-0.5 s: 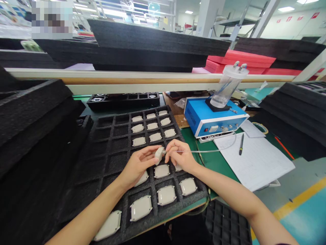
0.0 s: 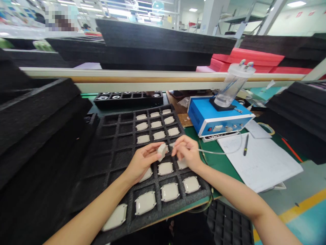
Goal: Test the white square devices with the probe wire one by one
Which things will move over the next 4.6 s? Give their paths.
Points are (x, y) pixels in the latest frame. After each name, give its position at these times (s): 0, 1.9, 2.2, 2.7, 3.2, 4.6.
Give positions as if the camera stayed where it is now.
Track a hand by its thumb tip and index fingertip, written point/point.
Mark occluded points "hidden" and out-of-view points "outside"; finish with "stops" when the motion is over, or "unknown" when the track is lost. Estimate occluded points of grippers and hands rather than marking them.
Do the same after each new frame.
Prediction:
clear probe tube: (210, 152) hidden hidden (171, 150) (211, 152) (207, 153)

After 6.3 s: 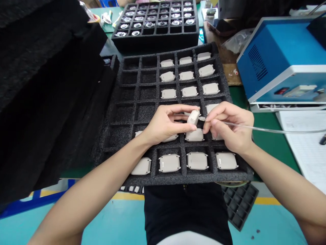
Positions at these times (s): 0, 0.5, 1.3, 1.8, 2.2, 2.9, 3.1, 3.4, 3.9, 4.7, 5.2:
clear probe tube: (270, 131) (266, 130) (289, 129) (292, 130) (288, 131) stops

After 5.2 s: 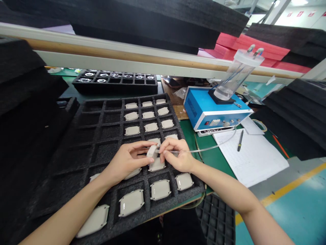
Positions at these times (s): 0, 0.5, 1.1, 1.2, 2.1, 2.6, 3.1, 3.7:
clear probe tube: (205, 150) (205, 150) (205, 150) (205, 150) (204, 149) (205, 149) (205, 150) (213, 152)
white square device: (152, 153) (152, 153) (152, 154) (152, 154) (152, 154) (152, 154) (152, 154) (116, 138)
left hand: (156, 159)/(157, 145) (156, 159)/(157, 145) (156, 159)/(157, 145) (156, 159)/(158, 145) (156, 160)/(158, 146) (156, 159)/(158, 145) (156, 159)/(158, 145) (115, 130)/(124, 131)
right hand: (164, 154)/(162, 155) (164, 154)/(162, 155) (164, 154)/(162, 155) (164, 154)/(162, 155) (164, 154)/(162, 155) (164, 154)/(162, 155) (163, 155)/(162, 155) (171, 143)/(169, 144)

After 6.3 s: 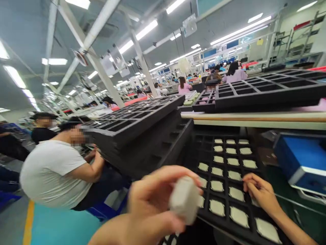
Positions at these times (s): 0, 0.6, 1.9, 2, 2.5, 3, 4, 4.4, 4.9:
clear probe tube: (295, 203) (303, 208) (282, 199) (279, 197) (273, 194) (271, 193) (298, 202) stops
white square device: (184, 200) (225, 171) (231, 177) stops
left hand: (185, 205)/(194, 157) (226, 168)/(230, 167) (233, 185)/(235, 172) (234, 187)/(236, 174) stops

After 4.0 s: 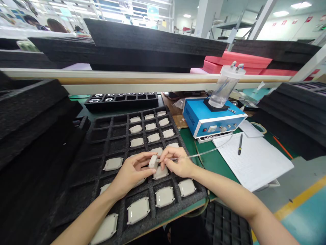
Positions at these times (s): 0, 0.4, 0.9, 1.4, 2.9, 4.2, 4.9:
clear probe tube: (205, 152) (205, 153) (204, 153) (202, 155) (212, 164) (181, 161) (195, 161)
white square device: (153, 163) (153, 163) (154, 162) (155, 163) (155, 158) (143, 184) (151, 172)
left hand: (158, 169)/(158, 155) (158, 170)/(158, 156) (158, 172)/(158, 156) (158, 175)/(158, 157) (153, 161)/(153, 156) (136, 190)/(148, 179) (148, 174)/(153, 171)
right hand: (164, 163)/(162, 162) (164, 163)/(162, 162) (164, 163)/(163, 164) (164, 163)/(162, 165) (166, 157)/(166, 158) (132, 138)/(134, 141) (155, 141)/(154, 140)

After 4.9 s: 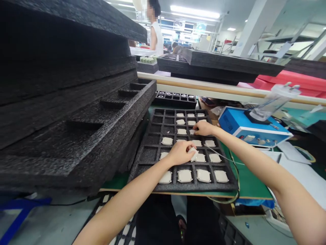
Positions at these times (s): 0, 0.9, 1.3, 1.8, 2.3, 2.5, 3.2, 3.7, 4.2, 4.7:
clear probe tube: (228, 159) (230, 160) (225, 159) (231, 160) (240, 163) (240, 162) (251, 166) (248, 165) stops
white square device: (193, 154) (189, 154) (189, 154) (189, 154) (189, 154) (189, 154) (189, 154) (194, 154) (191, 138) (192, 140)
white square device: (194, 131) (188, 134) (186, 131) (187, 132) (187, 133) (184, 131) (197, 131) stops
left hand: (194, 153)/(197, 152) (193, 139)/(190, 134) (188, 134)/(188, 132) (190, 136)/(188, 133) (191, 137)/(186, 134) (187, 134)/(183, 133) (195, 133)/(196, 131) (197, 159)/(195, 153) (197, 140)/(195, 138) (198, 141)/(196, 139)
right hand: (195, 134)/(194, 133) (193, 137)/(189, 135) (191, 130)/(190, 132) (192, 134)/(190, 135) (192, 133)/(190, 136) (197, 130)/(195, 132) (208, 133)/(205, 133) (206, 135)/(203, 136) (205, 137)/(203, 138) (203, 141)/(201, 142)

